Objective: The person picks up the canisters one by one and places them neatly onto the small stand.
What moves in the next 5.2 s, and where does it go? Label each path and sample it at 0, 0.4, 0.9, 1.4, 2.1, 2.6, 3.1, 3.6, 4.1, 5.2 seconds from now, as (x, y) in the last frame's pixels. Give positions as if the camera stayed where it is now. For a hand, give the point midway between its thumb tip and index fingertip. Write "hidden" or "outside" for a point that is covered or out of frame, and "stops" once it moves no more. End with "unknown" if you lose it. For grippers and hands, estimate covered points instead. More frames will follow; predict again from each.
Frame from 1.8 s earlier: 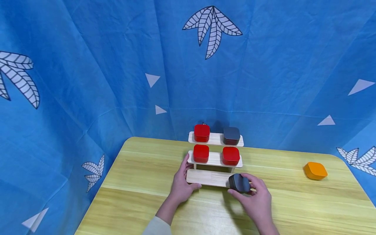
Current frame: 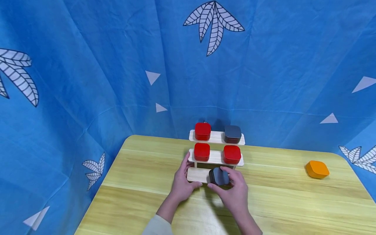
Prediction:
dark gray square canister: (219, 177) (216, 176) (212, 175) (208, 174) (204, 173) (202, 173) stops
right hand: (215, 174) (212, 174) (209, 172) (203, 171) (200, 171) (198, 172) (197, 171) (197, 171) (198, 172) (209, 176)

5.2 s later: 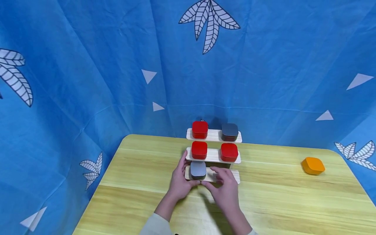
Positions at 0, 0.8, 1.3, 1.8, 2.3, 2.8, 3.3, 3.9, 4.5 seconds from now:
right hand: (207, 174) (218, 174) (226, 173) (232, 173) (241, 172) (249, 172) (256, 173) (267, 172) (277, 174)

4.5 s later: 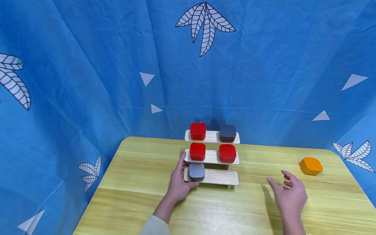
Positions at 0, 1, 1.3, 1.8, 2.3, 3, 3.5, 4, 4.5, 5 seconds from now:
right hand: (275, 174) (289, 175) (291, 175) (297, 174) (303, 172) (308, 170) (312, 168) (312, 166) stops

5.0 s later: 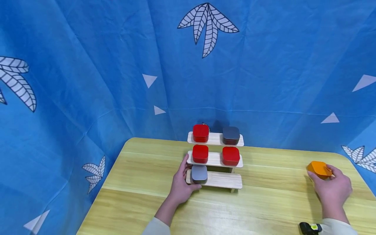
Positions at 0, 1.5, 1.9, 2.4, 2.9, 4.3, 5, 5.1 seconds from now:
orange square canister: (320, 170) (321, 171) (318, 172) (315, 171) (313, 169) (303, 166) (295, 166) (294, 166)
right hand: (319, 168) (319, 169) (317, 170) (314, 168) (313, 167) (302, 166) (294, 166) (294, 166)

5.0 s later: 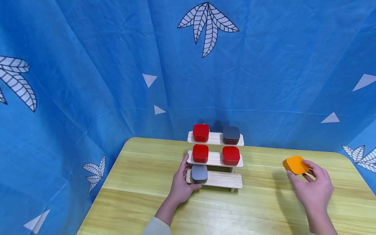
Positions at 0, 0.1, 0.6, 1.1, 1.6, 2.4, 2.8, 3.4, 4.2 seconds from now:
orange square canister: (295, 166) (294, 166) (289, 166) (284, 168) (275, 172) (266, 174) (261, 175) (255, 176) (248, 179)
right hand: (295, 166) (294, 166) (290, 166) (284, 169) (275, 172) (268, 175) (262, 175) (256, 177) (249, 180)

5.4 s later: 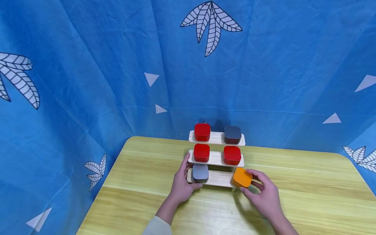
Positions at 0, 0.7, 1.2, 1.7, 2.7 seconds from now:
orange square canister: (242, 178) (237, 178) (235, 178) (233, 177) hidden

